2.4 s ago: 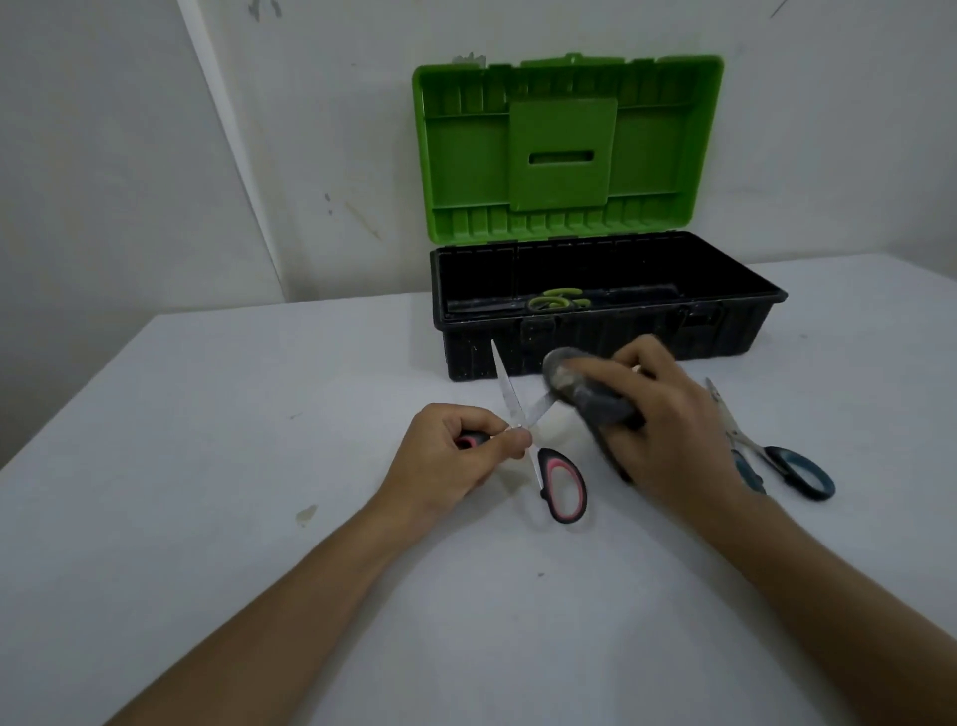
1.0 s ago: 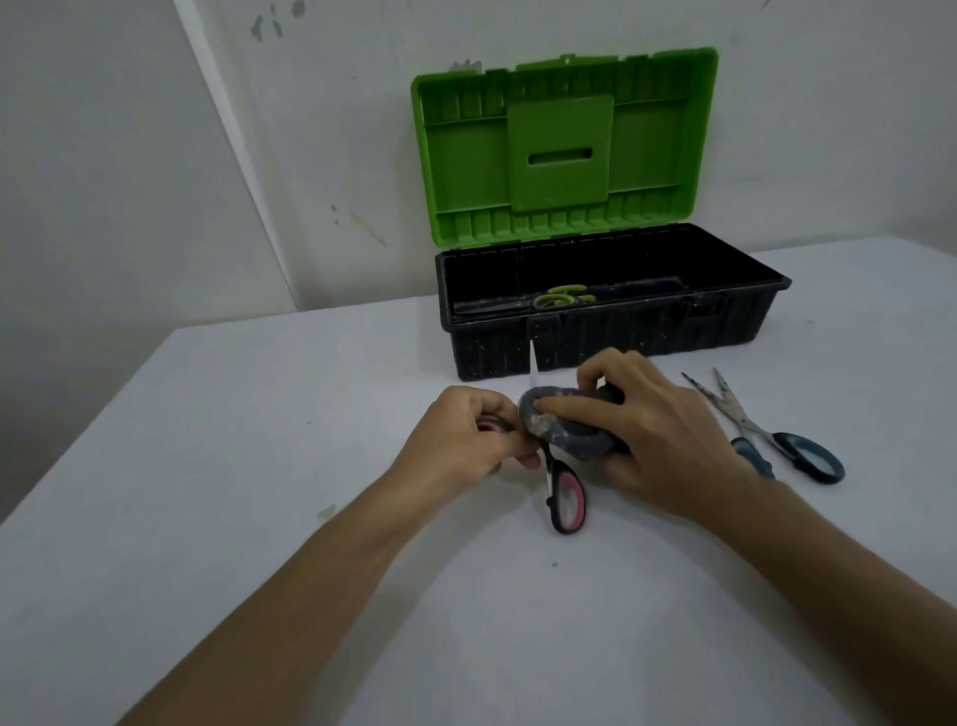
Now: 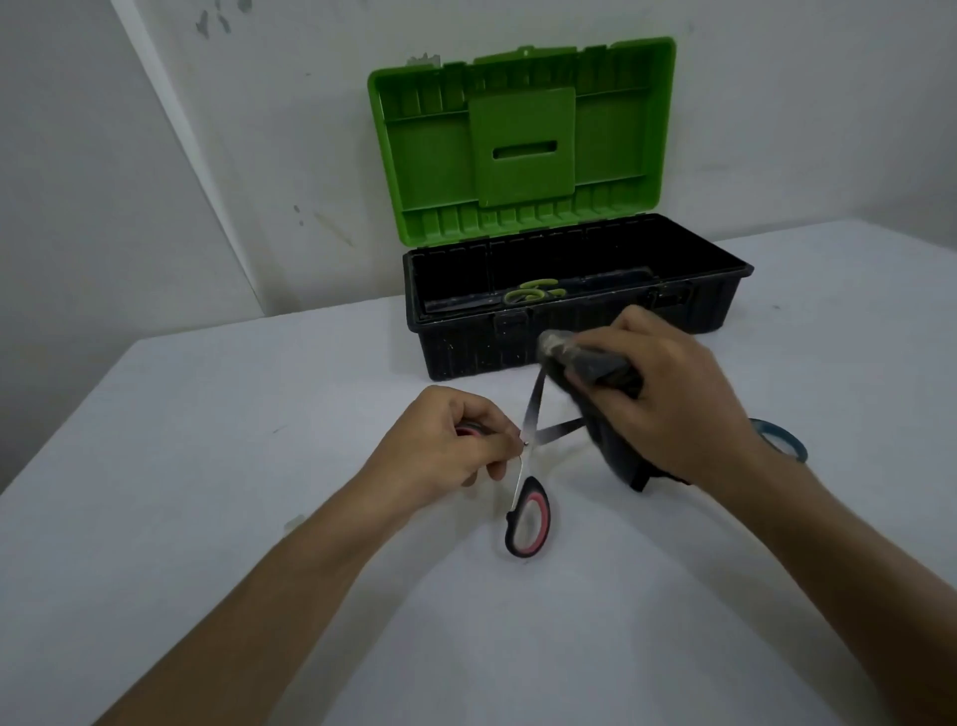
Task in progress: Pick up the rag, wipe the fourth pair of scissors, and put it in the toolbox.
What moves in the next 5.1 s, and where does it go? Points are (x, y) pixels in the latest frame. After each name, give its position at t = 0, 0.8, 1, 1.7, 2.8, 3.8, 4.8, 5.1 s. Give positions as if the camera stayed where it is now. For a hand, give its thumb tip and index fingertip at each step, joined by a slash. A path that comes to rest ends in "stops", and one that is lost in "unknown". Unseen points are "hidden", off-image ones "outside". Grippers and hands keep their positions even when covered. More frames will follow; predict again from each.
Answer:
red and black handled scissors: (528, 443) (507, 414) (498, 411) (469, 386) (475, 386) (460, 382) (449, 375) (466, 393)
dark grey rag: (601, 389) (611, 376) (579, 399) (565, 405) (559, 403) (534, 453) (556, 468) (520, 478)
left hand: (520, 441)/(524, 452) (494, 409)/(498, 421) (488, 403)/(487, 417) (455, 381)/(463, 399) (460, 386)/(471, 397) (447, 373)/(458, 378) (441, 363)/(450, 376) (460, 380)/(467, 392)
right hand: (580, 375)/(565, 338) (596, 370)/(583, 339) (562, 398)/(548, 371) (565, 406)/(545, 372) (551, 415)/(538, 367) (516, 465)/(499, 397) (530, 426)/(509, 407) (503, 484)/(478, 450)

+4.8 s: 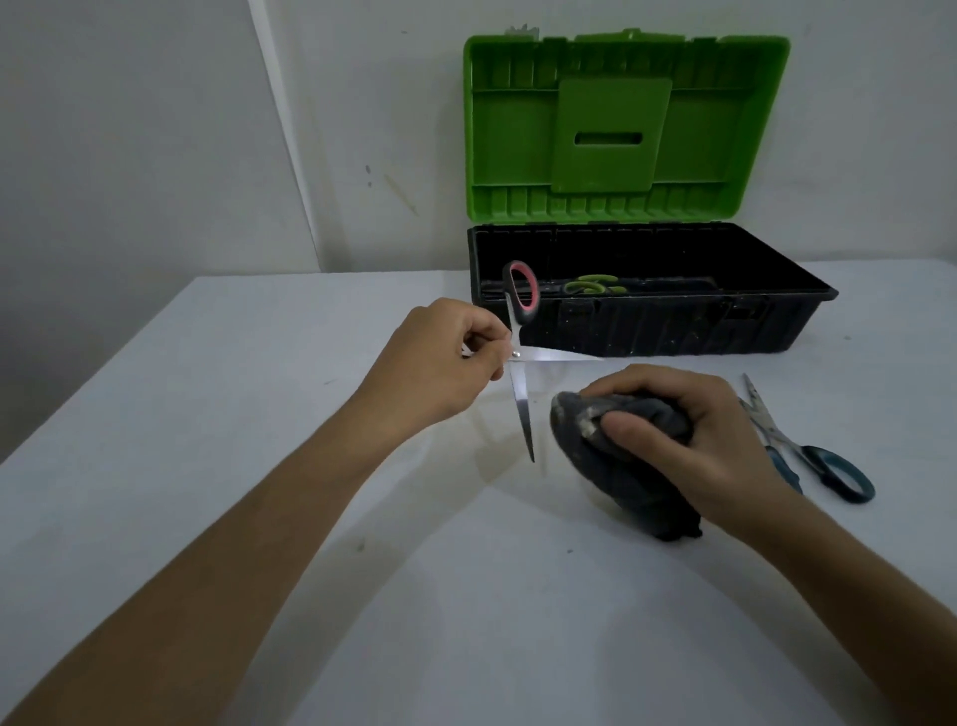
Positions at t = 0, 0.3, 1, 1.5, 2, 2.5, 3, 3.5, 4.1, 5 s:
red and black handled scissors: (516, 353) (531, 374) (527, 346) (540, 376) (549, 340) (519, 333) (479, 337) (479, 346) (611, 222) (654, 280)
dark grey rag: (625, 461) (576, 466) (579, 448) (579, 432) (572, 460) (612, 434) (587, 469) (609, 427) (755, 293) (805, 279)
left hand: (510, 339)/(517, 354) (527, 359)/(533, 373) (515, 329)/(526, 338) (529, 364)/(539, 372) (536, 332)/(550, 335) (504, 334)/(503, 329) (523, 329)/(498, 340) (541, 337)/(520, 351) (600, 239)/(593, 224) (651, 273)/(637, 264)
right hand: (604, 415)/(583, 393) (558, 469)/(536, 432) (552, 442)/(548, 404) (567, 438)/(553, 399) (564, 458)/(545, 427) (589, 445)/(590, 348) (567, 483)/(549, 381) (582, 435)/(600, 335) (723, 248)/(759, 197) (759, 223)/(776, 218)

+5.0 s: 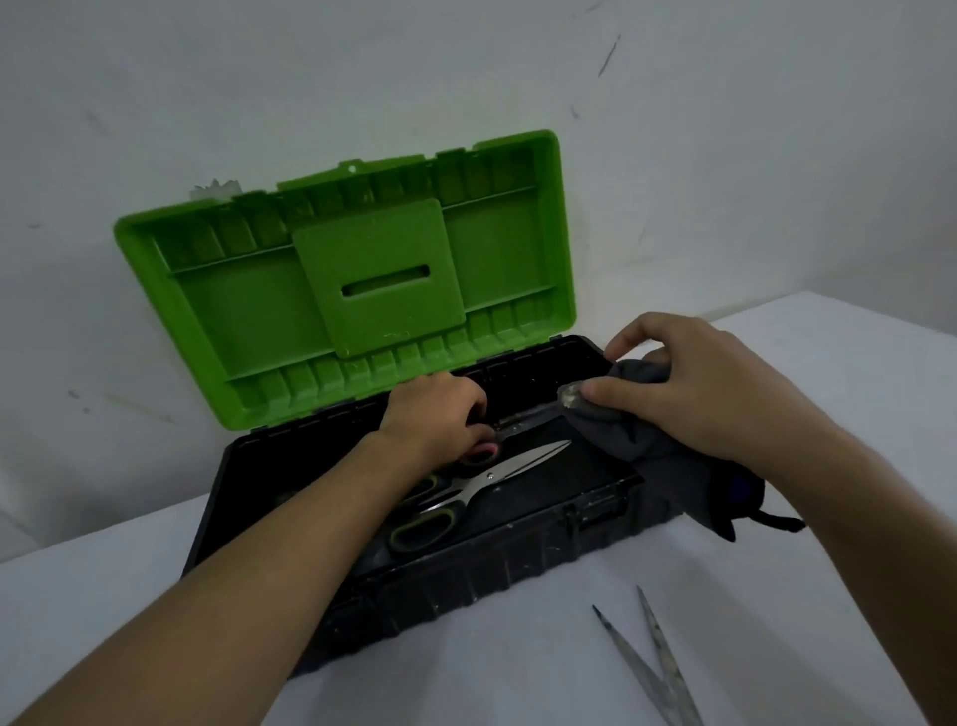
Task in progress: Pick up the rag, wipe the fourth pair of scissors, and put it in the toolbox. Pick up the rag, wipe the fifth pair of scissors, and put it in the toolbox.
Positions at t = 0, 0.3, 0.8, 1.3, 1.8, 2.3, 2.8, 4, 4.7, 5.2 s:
blue and black handled scissors: (671, 692) (671, 692) (671, 692) (630, 700) outside outside outside outside outside outside
dark grey rag: (665, 449) (688, 472) outside (798, 722) (509, 698) outside (496, 706) outside outside outside
left hand: (496, 424)/(479, 411) (506, 412)/(484, 406) outside outside outside outside outside outside outside outside
right hand: (580, 382)/(604, 359) (610, 386)/(642, 364) (816, 645)/(849, 606) outside/(748, 652) (477, 675)/(486, 628) outside (486, 710)/(468, 643) outside/(475, 661) outside outside

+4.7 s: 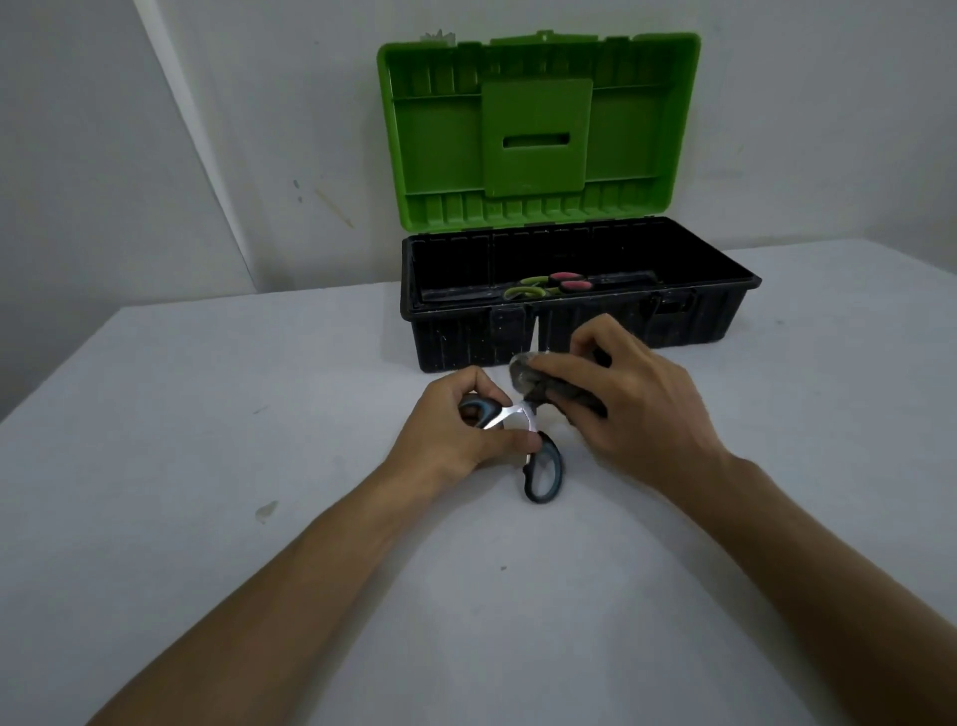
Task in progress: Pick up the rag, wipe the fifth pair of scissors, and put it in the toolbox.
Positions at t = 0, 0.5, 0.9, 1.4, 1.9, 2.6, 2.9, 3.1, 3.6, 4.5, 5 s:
blue and black handled scissors: (526, 410) (540, 421) (533, 406) (516, 374) (516, 394) (512, 372) (501, 375) (500, 376) (470, 333) (487, 356) (509, 379)
dark grey rag: (561, 389) (580, 383) (584, 375) (603, 362) (561, 390) (586, 369) (603, 350) (577, 372) (621, 345) (581, 382) (551, 383)
left hand: (546, 438)/(507, 412) (549, 461)/(519, 425) (544, 440)/(511, 408) (527, 406)/(495, 380) (531, 411)/(502, 384) (520, 409)/(486, 380) (507, 411)/(475, 383) (506, 407)/(472, 381) (467, 343)/(437, 338) (470, 368)/(479, 358) (497, 385)/(512, 376)
right hand: (553, 391)/(542, 356) (565, 392)/(560, 351) (569, 380)/(566, 341) (588, 360)/(590, 322) (556, 392)/(547, 356) (580, 373)/(578, 336) (600, 358)/(601, 320) (575, 374)/(572, 337) (611, 346)/(617, 302) (571, 384)/(570, 343) (547, 387)/(548, 356)

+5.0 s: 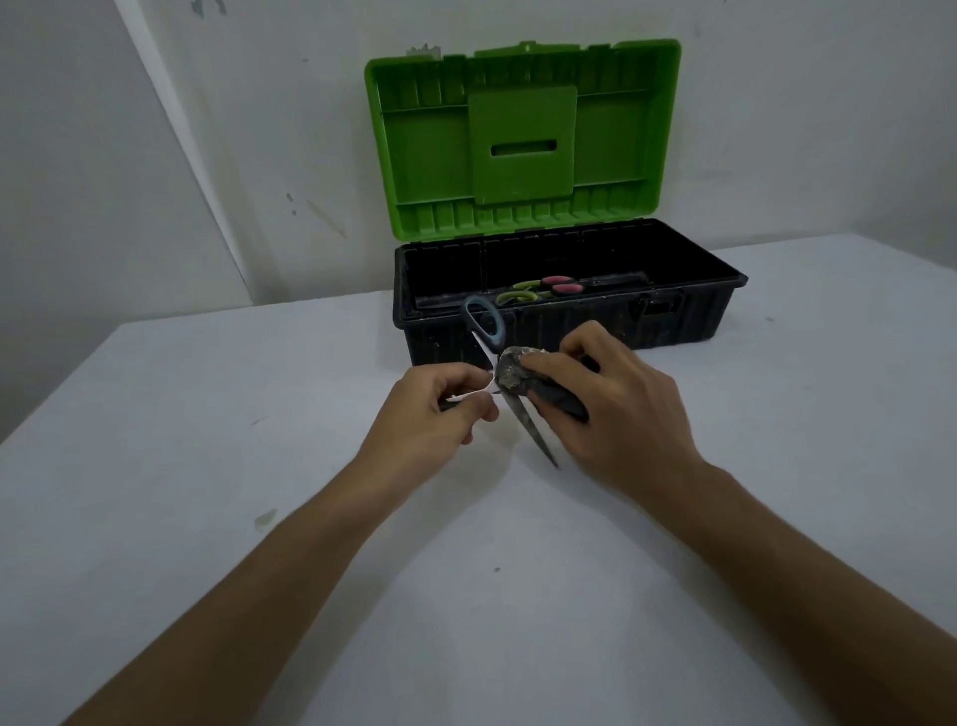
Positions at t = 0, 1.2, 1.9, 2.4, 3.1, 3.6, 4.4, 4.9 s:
blue and black handled scissors: (499, 383) (488, 379) (461, 365) (461, 376) (452, 373) (443, 355) (452, 359) (294, 235)
dark grey rag: (541, 386) (527, 393) (589, 364) (528, 441) (518, 453) (519, 429) (527, 396) (399, 475)
left hand: (488, 389)/(502, 380) (467, 384)/(484, 378) (436, 379)/(456, 372) (435, 376)/(458, 381) (426, 372)/(448, 373) (418, 352)/(441, 360) (423, 349)/(447, 361) (264, 244)/(296, 259)
right hand: (537, 390)/(537, 359) (527, 400)/(522, 366) (572, 370)/(573, 329) (516, 457)/(484, 422) (509, 471)/(475, 441) (505, 449)/(489, 406) (504, 416)/(496, 372) (344, 474)/(341, 426)

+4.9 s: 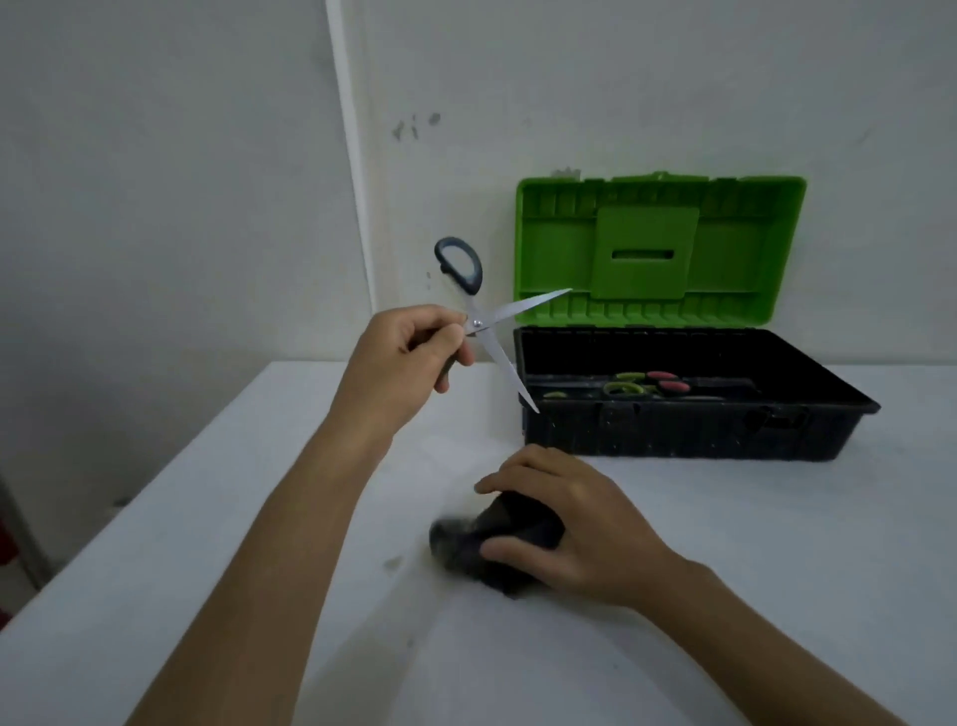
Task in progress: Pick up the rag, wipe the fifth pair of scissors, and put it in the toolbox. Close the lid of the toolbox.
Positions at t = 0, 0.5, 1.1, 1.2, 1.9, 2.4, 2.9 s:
blue and black handled scissors: (476, 325) (570, 332) (580, 301) (585, 296) (617, 398) stops
green toolbox lid: (648, 251) (648, 251) (648, 251) (648, 251) (648, 251) (643, 253) (685, 258)
left hand: (452, 329)/(476, 345) (550, 325)/(560, 361) (549, 300)/(548, 316) (560, 302)/(558, 319) (605, 276)/(601, 261) (610, 190)/(603, 172) (632, 238)/(640, 211)
right hand: (486, 537)/(481, 491) (591, 329)/(546, 337) (591, 351)/(584, 351) (596, 344)/(589, 342) (633, 377)/(647, 373) (660, 205)/(677, 177) (731, 258)/(732, 224)

